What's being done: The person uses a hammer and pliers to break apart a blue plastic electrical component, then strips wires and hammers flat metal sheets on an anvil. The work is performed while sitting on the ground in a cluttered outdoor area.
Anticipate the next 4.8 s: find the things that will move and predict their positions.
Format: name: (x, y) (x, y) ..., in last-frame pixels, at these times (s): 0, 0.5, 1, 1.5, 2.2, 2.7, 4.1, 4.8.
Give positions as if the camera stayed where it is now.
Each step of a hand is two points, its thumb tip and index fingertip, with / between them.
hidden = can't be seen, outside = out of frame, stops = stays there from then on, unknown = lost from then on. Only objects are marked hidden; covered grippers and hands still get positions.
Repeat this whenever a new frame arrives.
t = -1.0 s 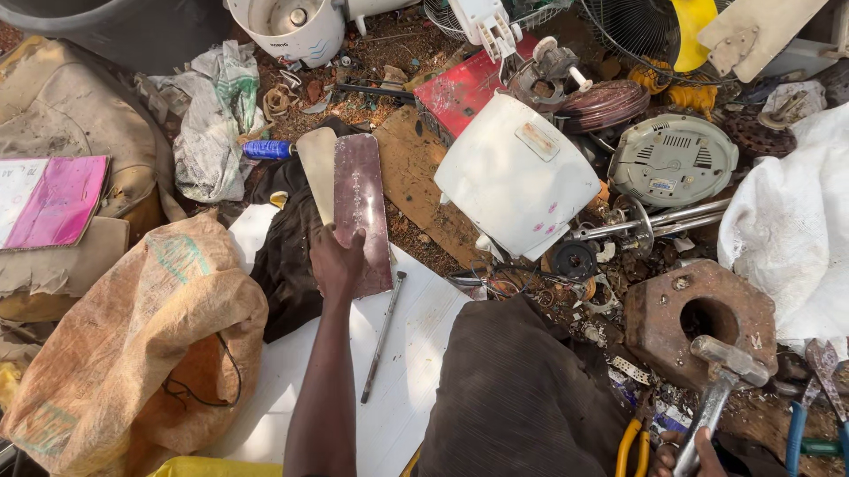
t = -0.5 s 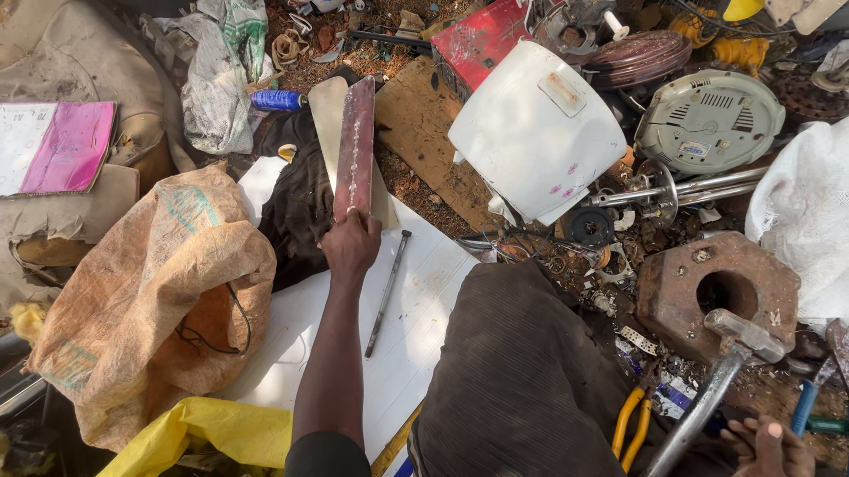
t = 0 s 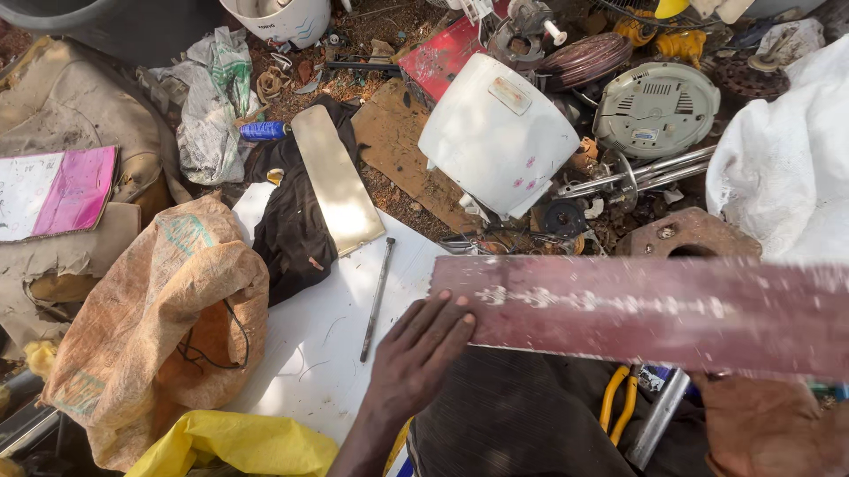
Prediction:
maroon patterned metal fan blade: (650, 314) (785, 368) (774, 290) (635, 263) (631, 285) (624, 290) (329, 1) hidden
steel-handled hammer: (666, 404) (666, 404) (666, 404) (666, 404) outside (737, 371) hidden (722, 363)
left hand: (446, 338)/(467, 319) (619, 272)/(612, 234) (608, 256)/(611, 265) (606, 242)/(605, 258) (603, 257)/(599, 263) (588, 262)/(570, 246) (241, 19)/(256, 32) (372, 236)/(335, 238)
right hand: (818, 367)/(751, 331) outside (843, 304)/outside (639, 313)/(645, 252) outside (697, 413)/(691, 425) unknown

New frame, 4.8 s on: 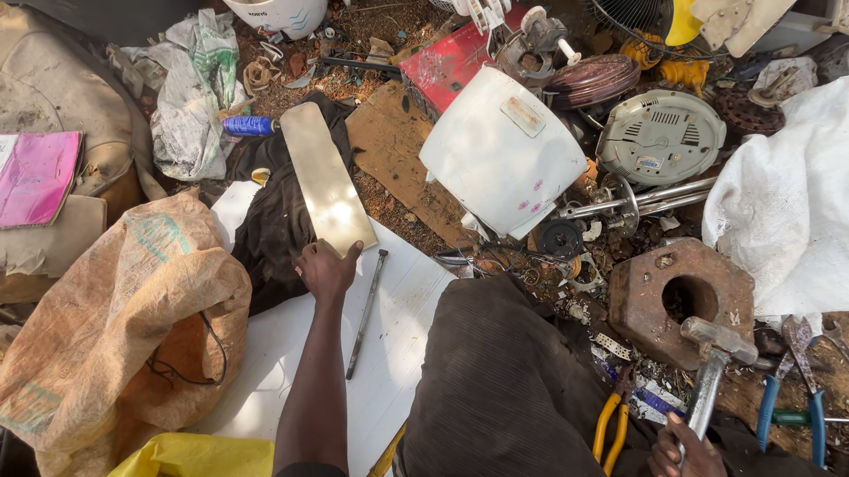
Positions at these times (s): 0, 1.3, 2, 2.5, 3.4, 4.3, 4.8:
cream metal fan blade: (326, 179) (715, 207) (741, 361) (660, 292) (617, 281) stops
steel-handled hammer: (706, 388) (688, 403) (688, 403) (688, 403) (691, 388) (760, 415) (697, 409)
left hand: (362, 244)/(322, 243) (483, 304)/(482, 290) (599, 262)/(594, 267) (598, 267)/(592, 261) (586, 248)/(586, 257) (576, 250)/(573, 259) (585, 250)/(580, 258)
right hand: (673, 410)/(667, 421) outside/(818, 390) outside (744, 313)/(775, 258) (655, 418)/(652, 423) (697, 459)/(701, 458) (648, 448)/(659, 452)

